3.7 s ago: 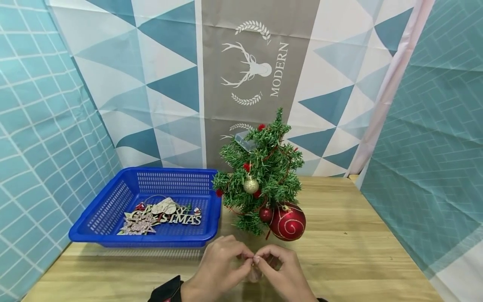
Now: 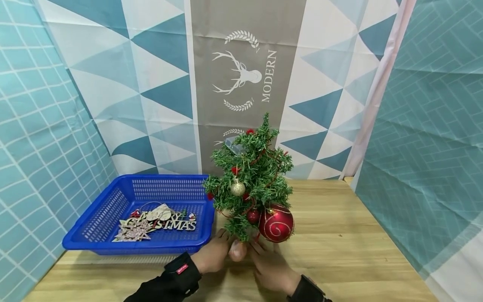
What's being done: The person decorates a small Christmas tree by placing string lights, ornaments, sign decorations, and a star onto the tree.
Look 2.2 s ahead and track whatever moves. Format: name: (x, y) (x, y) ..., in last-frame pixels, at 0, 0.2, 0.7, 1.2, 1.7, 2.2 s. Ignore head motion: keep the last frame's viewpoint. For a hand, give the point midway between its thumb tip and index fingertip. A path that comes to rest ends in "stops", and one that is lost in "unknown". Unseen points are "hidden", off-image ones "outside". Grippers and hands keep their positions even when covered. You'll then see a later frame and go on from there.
small red ball ornament: (254, 216) (264, 218) (287, 213) hidden hidden hidden
small gold ball ornament: (238, 189) (249, 193) (280, 198) (299, 190) (301, 189) (301, 181)
shiny pink ball ornament: (238, 251) (249, 255) (264, 257) (278, 249) (287, 242) (283, 238)
small Christmas tree: (251, 178) (251, 180) (251, 186) stops
left hand: (225, 250) (224, 252) (232, 258) (242, 269) (233, 260) (233, 260)
right hand: (246, 260) (251, 265) (262, 272) (267, 263) (263, 271) (258, 272)

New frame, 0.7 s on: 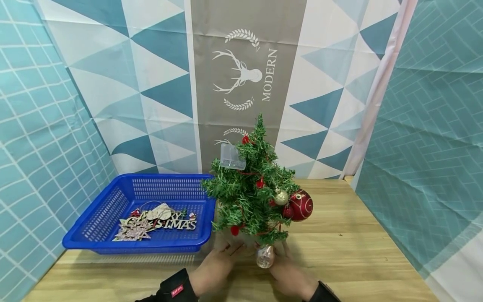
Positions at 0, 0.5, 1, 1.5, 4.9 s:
small gold ball ornament: (281, 197) (300, 190) (302, 188) (302, 181) (286, 157)
shiny pink ball ornament: (265, 257) (278, 248) (287, 241) (284, 238) hidden
left hand: (233, 258) (243, 268) (233, 259) (234, 259) unknown
right hand: (262, 271) (267, 263) (263, 271) (259, 272) (267, 258)

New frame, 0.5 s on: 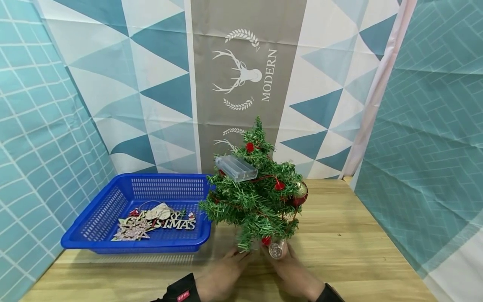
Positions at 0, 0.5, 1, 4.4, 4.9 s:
small gold ball ornament: (300, 190) (302, 188) (302, 181) (285, 157) (285, 157)
shiny pink ball ornament: (278, 248) (287, 241) (283, 237) hidden hidden
left hand: (242, 268) (233, 259) (233, 259) unknown
right hand: (266, 263) (262, 270) (258, 271) (266, 258) (263, 260)

